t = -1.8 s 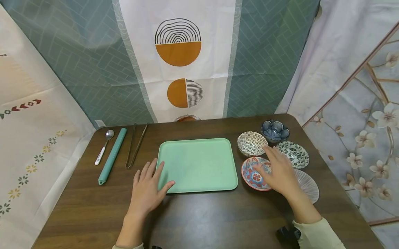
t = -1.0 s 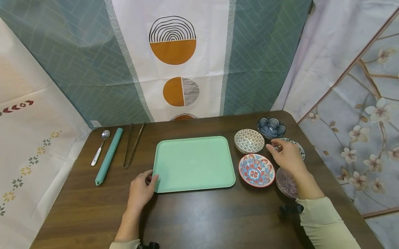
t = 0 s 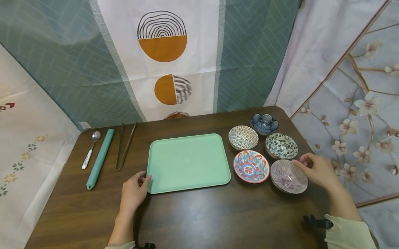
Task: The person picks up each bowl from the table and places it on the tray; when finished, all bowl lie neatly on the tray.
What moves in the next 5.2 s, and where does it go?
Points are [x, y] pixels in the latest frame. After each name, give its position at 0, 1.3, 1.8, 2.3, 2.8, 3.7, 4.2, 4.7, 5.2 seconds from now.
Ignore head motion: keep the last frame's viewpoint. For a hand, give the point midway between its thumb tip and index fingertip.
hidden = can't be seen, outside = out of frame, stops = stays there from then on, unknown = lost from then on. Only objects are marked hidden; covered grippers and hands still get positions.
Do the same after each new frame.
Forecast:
purple striped bowl: [289, 176] [291, 166] [272, 154] [250, 151] [234, 142] [196, 139] [185, 142] [173, 146] [165, 145]
right hand: [296, 163] [298, 164] [279, 151] [259, 149] [245, 143] [206, 139] [194, 143] [182, 147] [174, 145]

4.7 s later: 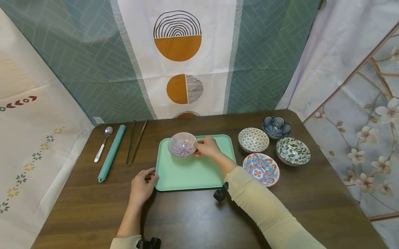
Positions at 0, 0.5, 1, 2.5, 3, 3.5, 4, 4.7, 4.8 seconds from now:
purple striped bowl: [183, 145] [175, 143] [171, 142] stops
right hand: [191, 147] [183, 144] [180, 142] [217, 136] [239, 134] [265, 132] [292, 134] [305, 150] [305, 151]

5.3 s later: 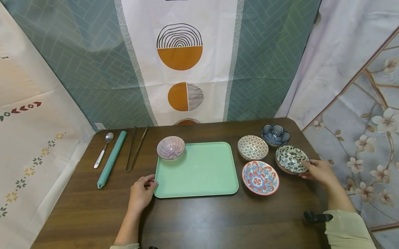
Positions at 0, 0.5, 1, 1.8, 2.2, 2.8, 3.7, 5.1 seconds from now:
green leaf-patterned bowl: [292, 160] [295, 156] [283, 148] [264, 143] [250, 143] [228, 146] [204, 149] [200, 148]
right hand: [300, 163] [303, 158] [292, 148] [272, 143] [258, 143] [236, 146] [212, 149] [212, 142]

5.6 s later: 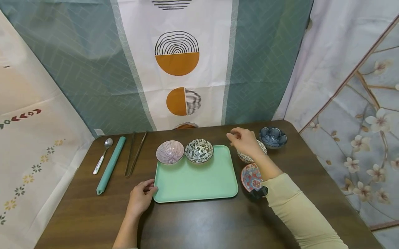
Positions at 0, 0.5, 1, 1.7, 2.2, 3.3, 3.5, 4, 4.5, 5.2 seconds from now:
dark blue flower-shaped bowl: [272, 138] [272, 138] [272, 138] [272, 138] [272, 137] [273, 132] [270, 131] [252, 131] [235, 138] [212, 152]
right hand: [227, 133] [255, 128] [276, 130] [286, 138] [280, 142] [281, 137] [277, 135] [261, 135] [244, 141] [222, 154]

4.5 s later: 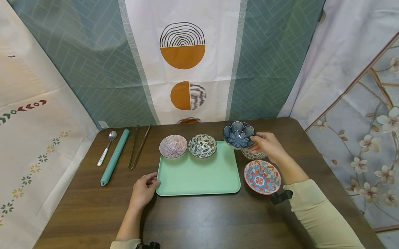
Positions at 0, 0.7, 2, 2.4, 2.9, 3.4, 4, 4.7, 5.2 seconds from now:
green leaf-patterned bowl: [202, 147] [202, 147] [202, 147] [202, 147] [202, 147] [202, 147] [202, 147] [213, 146] [221, 145]
dark blue flower-shaped bowl: [239, 135] [215, 148] [180, 176] [175, 179] stops
right hand: [248, 137] [225, 150] [191, 175] [184, 179] [183, 174] [204, 157] [212, 155] [221, 155] [228, 154]

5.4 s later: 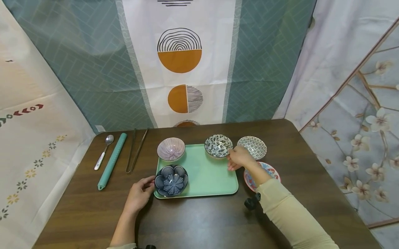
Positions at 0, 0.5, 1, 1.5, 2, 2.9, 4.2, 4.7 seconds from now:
cream lattice-patterned bowl: [252, 148] [252, 148] [252, 148] [252, 148] [252, 148] [251, 148] [235, 152] [227, 166]
right hand: [227, 155] [233, 148] [252, 141] [264, 149] [261, 162] [259, 152] [245, 154] [234, 165]

